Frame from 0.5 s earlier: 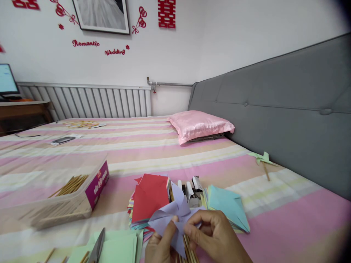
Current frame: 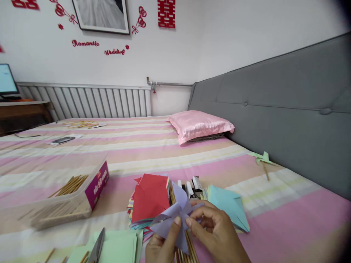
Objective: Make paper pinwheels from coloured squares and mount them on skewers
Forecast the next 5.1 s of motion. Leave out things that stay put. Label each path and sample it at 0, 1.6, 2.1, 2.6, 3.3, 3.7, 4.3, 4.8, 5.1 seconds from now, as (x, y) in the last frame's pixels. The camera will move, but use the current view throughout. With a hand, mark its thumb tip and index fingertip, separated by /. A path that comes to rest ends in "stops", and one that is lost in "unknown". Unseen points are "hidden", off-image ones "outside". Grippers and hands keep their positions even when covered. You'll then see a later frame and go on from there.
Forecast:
lavender paper pinwheel: (180, 216) (198, 223) (200, 236) (191, 231) (176, 220) (176, 216) (184, 212) (186, 211) (177, 215)
left hand: (179, 218)/(180, 217) (187, 218)/(191, 216) unknown
right hand: (187, 218)/(188, 226) (202, 215)/(201, 192) (209, 238)/(195, 202) (201, 228)/(196, 190) (183, 249)/(176, 250) (184, 226)/(186, 237) (189, 220)/(190, 232) (191, 222)/(191, 233) (185, 228)/(184, 236)

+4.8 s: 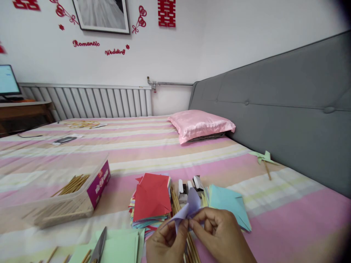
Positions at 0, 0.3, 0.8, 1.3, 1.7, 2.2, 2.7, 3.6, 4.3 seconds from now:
lavender paper pinwheel: (188, 210) (179, 214) (168, 213) (184, 222) (185, 222) (184, 221) (184, 221) (185, 221) (179, 219)
left hand: (192, 226)/(187, 218) (185, 223)/(181, 224) (167, 215)/(167, 217) (183, 219)/(184, 222) (186, 220)/(186, 223) (185, 220)/(185, 221) (185, 219)/(185, 222) (183, 220)/(184, 221) (178, 218)/(180, 221)
right hand: (192, 221)/(192, 232) (186, 226)/(186, 235) (206, 201)/(198, 192) (203, 214)/(193, 210) (203, 211)/(195, 213) (202, 205)/(196, 209) (202, 204)/(192, 204) (200, 205)/(192, 209) (204, 194)/(198, 193)

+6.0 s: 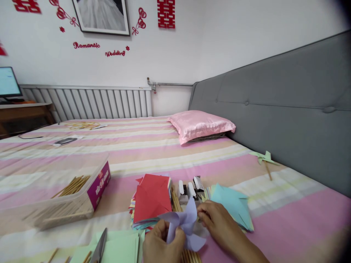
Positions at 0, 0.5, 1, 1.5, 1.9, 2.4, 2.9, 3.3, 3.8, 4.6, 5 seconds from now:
lavender paper pinwheel: (184, 226) (185, 225) (181, 219) (181, 216) (183, 217) (184, 217) (184, 217) (186, 217) (185, 218) (187, 220) (190, 222)
small metal pin: hidden hidden (202, 209) (185, 227) (187, 226) (188, 226) (188, 227) (190, 229) (188, 227) (188, 228) hidden
left hand: (182, 227)/(183, 225) (181, 225)/(185, 224) (180, 219)/(182, 224) (189, 225)/(184, 233) (192, 227)/(186, 233) (191, 222)/(187, 234) (190, 222)/(188, 229) (190, 223)/(188, 230) (190, 223)/(187, 232) (191, 225)/(190, 225) unknown
right hand: (203, 213)/(198, 221) (206, 224)/(199, 227) (201, 211)/(202, 214) (189, 229)/(186, 235) (189, 225)/(187, 230) (189, 224)/(190, 233) (189, 225)/(190, 233) (191, 225)/(190, 233) (190, 226)/(191, 234) (192, 223)/(188, 204) (191, 223)/(185, 221)

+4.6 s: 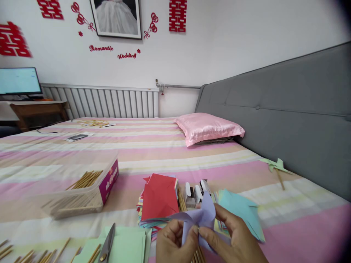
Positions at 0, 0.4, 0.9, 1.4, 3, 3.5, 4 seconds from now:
lavender paper pinwheel: (197, 221) (200, 223) (205, 225) (203, 223) (215, 208) (243, 191) (257, 203)
right hand: (202, 225)/(198, 206) (202, 224)/(195, 222) (201, 223)/(197, 218) (200, 227)/(196, 223) (214, 203)/(210, 204) (240, 187)/(233, 183) (257, 194)/(253, 195)

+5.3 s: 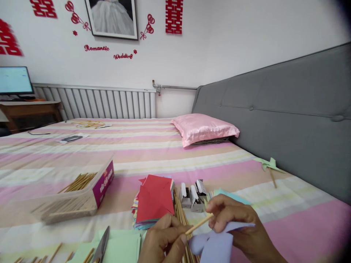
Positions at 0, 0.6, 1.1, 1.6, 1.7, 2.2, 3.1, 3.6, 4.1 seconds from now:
lavender paper pinwheel: (219, 240) (210, 238) (209, 237) (209, 234) (209, 234) (213, 239) (207, 237) stops
wooden skewer: (185, 234) (187, 235) (205, 224) (189, 233) (189, 232) (186, 227) stops
right hand: (215, 232)/(218, 234) (212, 230)/(212, 232) (212, 228)/(216, 228) (212, 223)/(213, 222) (213, 222)/(213, 219) (213, 230)/(216, 231) (212, 229)/(216, 232) stops

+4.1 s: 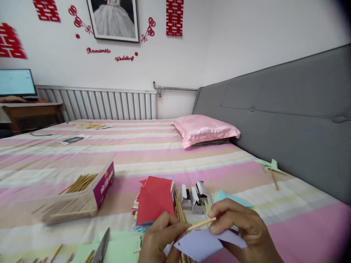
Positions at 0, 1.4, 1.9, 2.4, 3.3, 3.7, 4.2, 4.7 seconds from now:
wooden skewer: (187, 230) (187, 230) (194, 229) (188, 231) (187, 231) (188, 231) (188, 231) (194, 229)

